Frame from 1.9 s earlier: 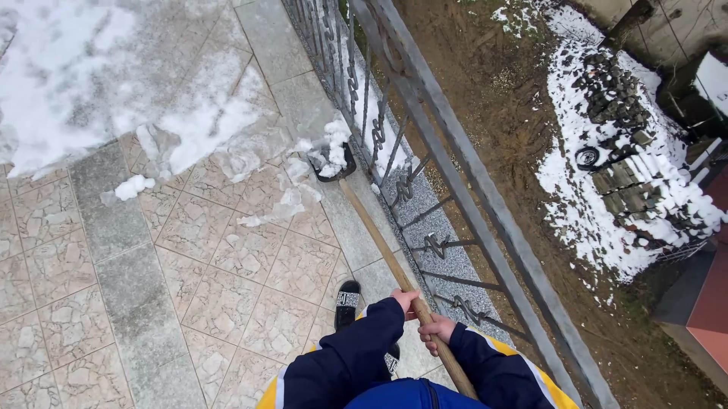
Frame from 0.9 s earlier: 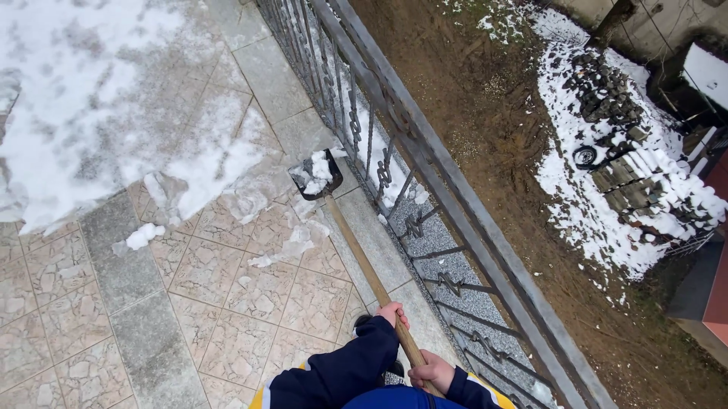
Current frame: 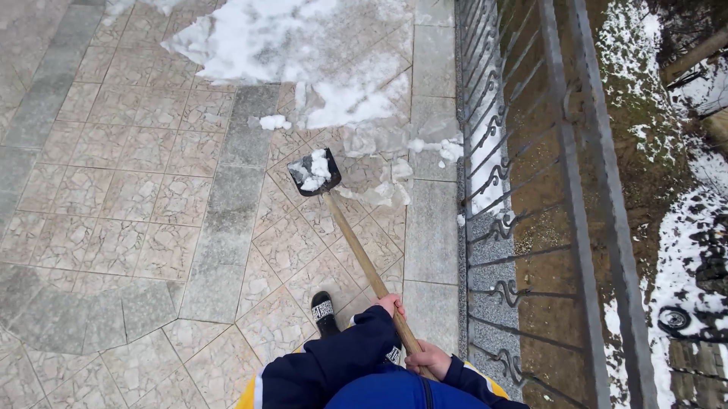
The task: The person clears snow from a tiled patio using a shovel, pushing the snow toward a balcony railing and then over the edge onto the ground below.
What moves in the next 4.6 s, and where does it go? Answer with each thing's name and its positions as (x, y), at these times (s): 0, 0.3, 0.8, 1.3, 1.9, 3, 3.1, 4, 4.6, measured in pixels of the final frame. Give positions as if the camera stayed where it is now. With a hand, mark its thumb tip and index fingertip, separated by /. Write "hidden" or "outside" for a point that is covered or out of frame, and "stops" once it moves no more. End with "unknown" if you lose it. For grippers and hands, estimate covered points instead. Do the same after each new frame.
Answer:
black shovel with wooden handle: (358, 250) (298, 247) (192, 235) (113, 188) (44, 194) outside outside outside outside
clump of white snow chunks: (313, 170) (239, 187) (112, 197) (15, 170) outside outside outside outside outside
left hand: (400, 296)/(398, 305) (353, 286)/(353, 292) (262, 256)/(261, 262) (188, 190)/(189, 193) (119, 179)/(118, 179) outside outside outside outside
right hand: (404, 359)/(403, 352) (361, 341)/(365, 336) (270, 295)/(274, 291) (186, 204)/(194, 200) (116, 185)/(119, 182) outside outside outside outside

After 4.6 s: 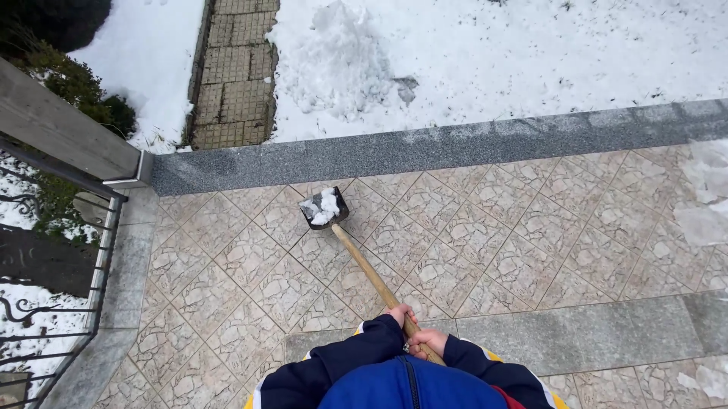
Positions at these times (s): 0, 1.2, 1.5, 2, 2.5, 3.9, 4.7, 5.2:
black shovel with wooden handle: (366, 267) (313, 101) (313, 60) outside outside outside (389, 94) (393, 167)
clump of white snow chunks: (323, 207) (280, 51) (278, 12) outside outside hidden hidden hidden
left hand: (411, 307)/(412, 314) (345, 130)/(343, 132) (345, 84)/(342, 85) (329, 20)/(326, 24) (324, 2)/(317, 4) (344, 17)/(336, 16) (361, 138)/(353, 136) (340, 190)/(334, 185)
right hand: (409, 343)/(412, 339) (339, 147)/(340, 146) (343, 102)/(343, 101) (343, 27)/(336, 25) outside (323, 6)/(323, 8) (331, 111)/(329, 116) (322, 156)/(322, 158)

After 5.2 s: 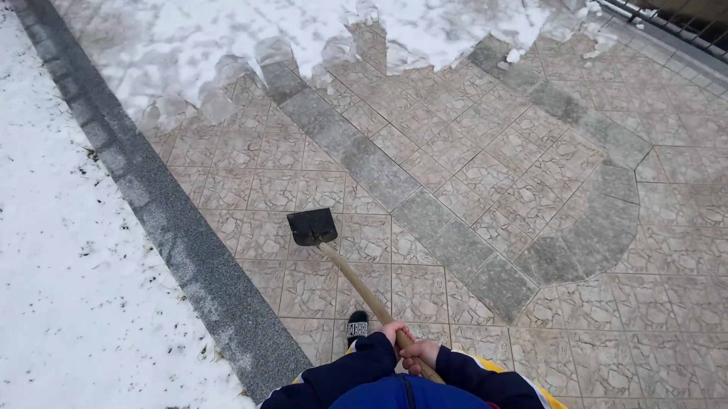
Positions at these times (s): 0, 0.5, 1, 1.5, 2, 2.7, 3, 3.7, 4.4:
black shovel with wooden handle: (355, 281) (391, 237) (468, 206) (525, 176) (568, 126) (642, 93) (661, 87) (672, 51) (703, 20)
left hand: (405, 321)/(406, 329) (417, 298)/(413, 302) (481, 262)/(480, 264) (534, 230)/(529, 231) (573, 171)/(571, 172) (657, 130)/(652, 129) (684, 120)/(680, 119) (698, 71)/(687, 74) outside
right hand: (400, 353)/(401, 353) (400, 310)/(405, 317) (462, 270)/(461, 273) (523, 233)/(523, 237) (559, 175)/(555, 176) (639, 133)/(635, 136) (666, 126)/(660, 128) (677, 81)/(673, 83) (720, 46)/(720, 48)

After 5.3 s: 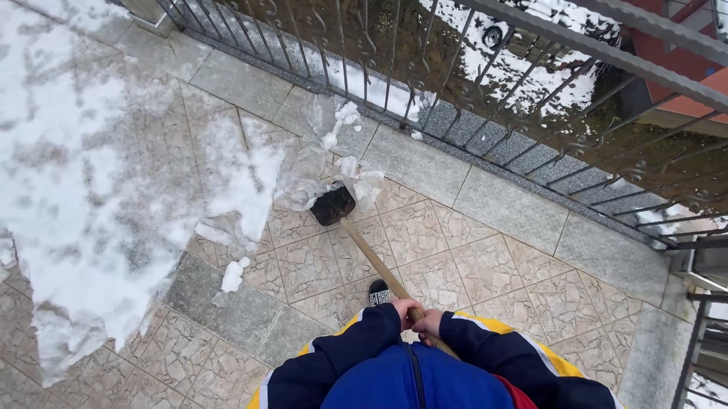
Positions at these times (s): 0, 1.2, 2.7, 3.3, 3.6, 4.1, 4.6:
black shovel with wooden handle: (378, 264) (419, 202) (312, 368) outside outside outside outside
clump of grey icy slush: (303, 187) (343, 162) outside outside outside outside outside
left hand: (421, 306)/(417, 304) (481, 220)/(488, 227) (376, 330)/(375, 339) (287, 349)/(294, 355) (267, 383)/(276, 388) outside outside
right hand: (413, 330)/(412, 326) (495, 247)/(495, 242) (397, 357)/(397, 350) (311, 367)/(310, 361) (291, 402)/(292, 397) outside outside

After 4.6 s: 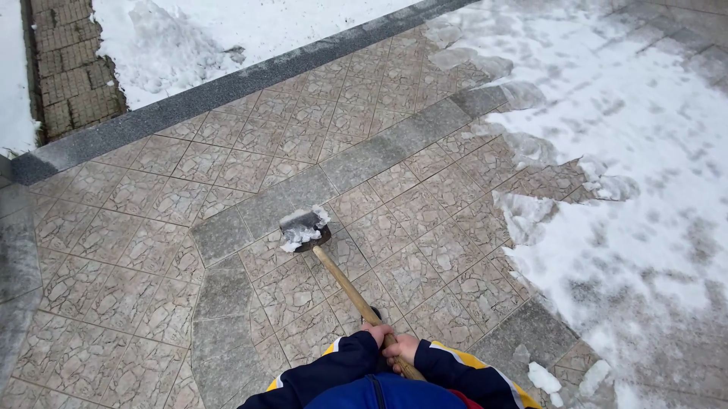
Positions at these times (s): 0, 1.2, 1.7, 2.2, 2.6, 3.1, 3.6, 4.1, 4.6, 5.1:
black shovel with wooden handle: (347, 286) (276, 158) (242, 122) (216, 80) (193, 65) (152, 39) (141, 19) outside outside outside
clump of grey icy slush: (304, 229) (230, 124) (196, 91) (169, 57) (149, 43) (111, 15) outside outside outside hidden
left hand: (393, 328)/(379, 332) (316, 178)/(310, 188) (277, 132)/(272, 147) (252, 86)/(251, 99) (227, 69)/(227, 81) (185, 46)/(184, 57) (170, 22)/(170, 36) outside outside outside
right hand: (383, 354)/(387, 356) (309, 190)/(312, 192) (275, 149)/(278, 150) (252, 98)/(254, 98) (226, 80)/(228, 80) (181, 56)/(183, 54) (170, 33)/(172, 31) outside outside outside

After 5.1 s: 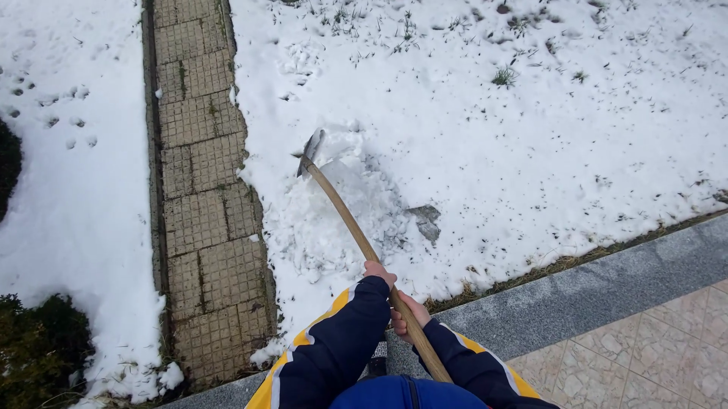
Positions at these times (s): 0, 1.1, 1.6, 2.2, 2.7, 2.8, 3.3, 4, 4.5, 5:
black shovel with wooden handle: (357, 232) (371, 251) (444, 307) (503, 408) outside outside outside outside outside outside
left hand: (393, 276)/(374, 269) (407, 294)/(399, 304) (461, 366)/(457, 376) outside outside outside outside outside outside outside
right hand: (397, 290)/(388, 303) (404, 363)/(416, 354) outside outside outside outside outside outside outside outside

